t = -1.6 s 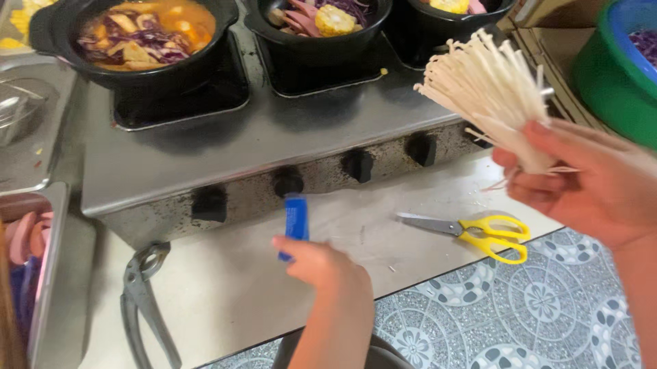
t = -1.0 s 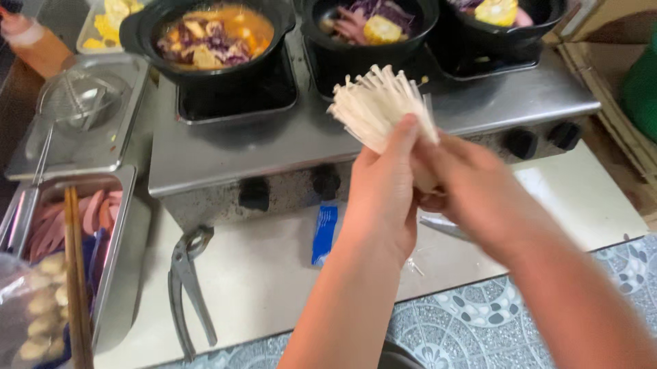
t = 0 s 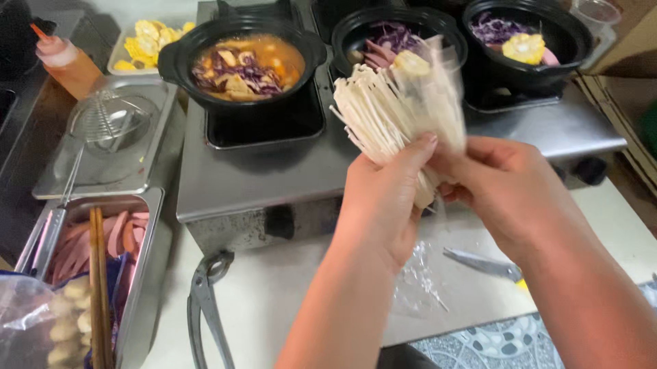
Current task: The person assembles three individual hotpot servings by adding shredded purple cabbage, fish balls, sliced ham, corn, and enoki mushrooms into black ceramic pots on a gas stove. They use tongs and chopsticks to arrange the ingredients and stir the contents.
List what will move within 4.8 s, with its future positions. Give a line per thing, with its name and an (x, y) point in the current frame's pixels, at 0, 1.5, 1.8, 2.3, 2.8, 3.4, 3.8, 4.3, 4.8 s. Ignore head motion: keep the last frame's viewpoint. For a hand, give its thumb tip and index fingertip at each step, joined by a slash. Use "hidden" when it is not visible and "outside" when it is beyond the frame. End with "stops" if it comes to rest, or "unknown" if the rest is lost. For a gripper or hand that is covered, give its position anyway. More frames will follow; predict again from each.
bunch of enoki mushrooms: (378, 121) (388, 104) (400, 122) (453, 116) (491, 70) (455, 81) (469, 85) (472, 81) (468, 92)
small clump of enoki mushrooms: (436, 97) (411, 42) stops
small clump of enoki mushrooms: hidden hidden hidden hidden (562, 19) (502, 12) (480, 38) (499, 34) (499, 34)
few enoki mushroom strands: hidden hidden hidden hidden hidden hidden hidden (493, 52) (550, 12)
left hand: (425, 138)/(422, 124) (413, 107)/(427, 98) (443, 123)/(452, 110) (493, 133)/(501, 112) (538, 62)/(530, 61) (485, 71)/(481, 72) (496, 81)/(499, 80) (512, 76)/(507, 71) (492, 81)/(504, 83)
right hand: (438, 148)/(424, 153) (436, 143)/(425, 139) (451, 145)/(444, 153) (496, 158)/(486, 167) (557, 64)/(554, 91) (504, 38)/(517, 37) (508, 34)/(509, 28) (512, 95)/(501, 100) (546, 23)/(541, 28)

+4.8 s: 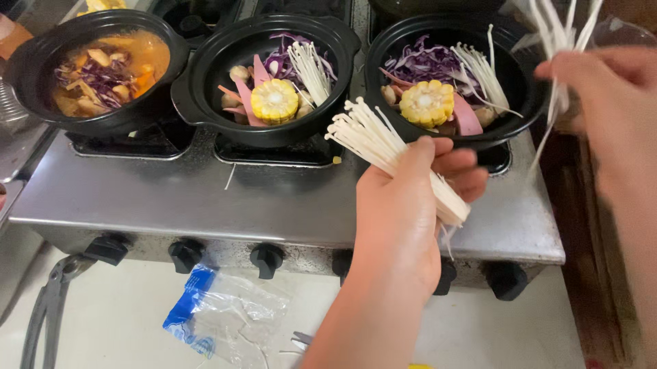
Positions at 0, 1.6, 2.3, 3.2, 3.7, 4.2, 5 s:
bunch of enoki mushrooms: (390, 152) (250, 271) (200, 353) (261, 223) (181, 177) (210, 241) (255, 282)
clear plastic bag with blue band: (224, 316) (224, 316) (224, 316) (211, 284) (192, 265) (199, 279) (220, 294)
left hand: (423, 145)/(445, 151) (297, 239)/(317, 248) (262, 343)/(281, 334) (193, 288)/(206, 277) (189, 301)/(206, 290) (180, 284)/(197, 275) (220, 322)/(223, 319)

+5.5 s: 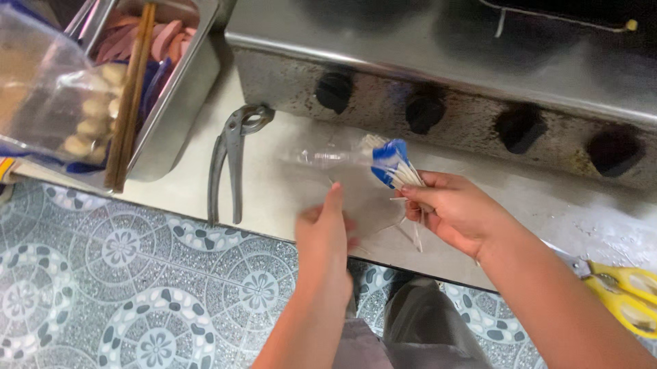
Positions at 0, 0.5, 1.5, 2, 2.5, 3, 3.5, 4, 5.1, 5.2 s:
bunch of enoki mushrooms: (398, 169) (360, 172) outside outside outside outside hidden hidden hidden hidden
clear plastic bag with blue band: (354, 159) (303, 146) outside outside outside (237, 1) outside outside hidden hidden
left hand: (334, 185)/(329, 196) (317, 134)/(322, 133) outside outside outside (204, 8)/(213, 1) outside outside unknown
right hand: (404, 189)/(397, 191) (372, 194)/(362, 194) outside outside outside (266, 33)/(273, 16) outside outside unknown

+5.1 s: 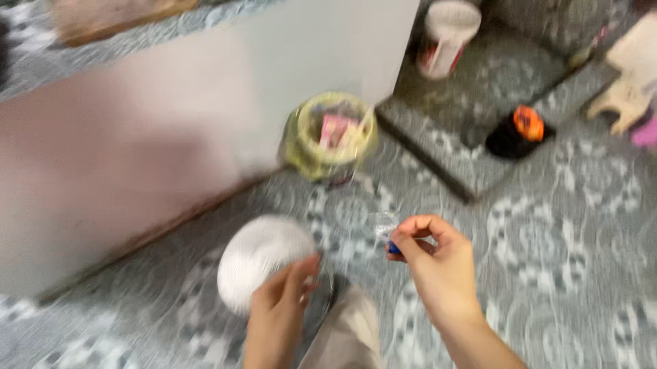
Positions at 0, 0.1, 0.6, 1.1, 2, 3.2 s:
clear plastic bag with blue band: (390, 236) (394, 170) (326, 108) (318, 111) hidden hidden
left hand: (306, 263)/(320, 261) (312, 220)/(322, 226) (330, 144)/(334, 151) (309, 140)/(319, 141) outside unknown
right hand: (399, 231)/(401, 230) (395, 174)/(394, 172) (328, 117)/(329, 110) (328, 121)/(326, 129) outside unknown

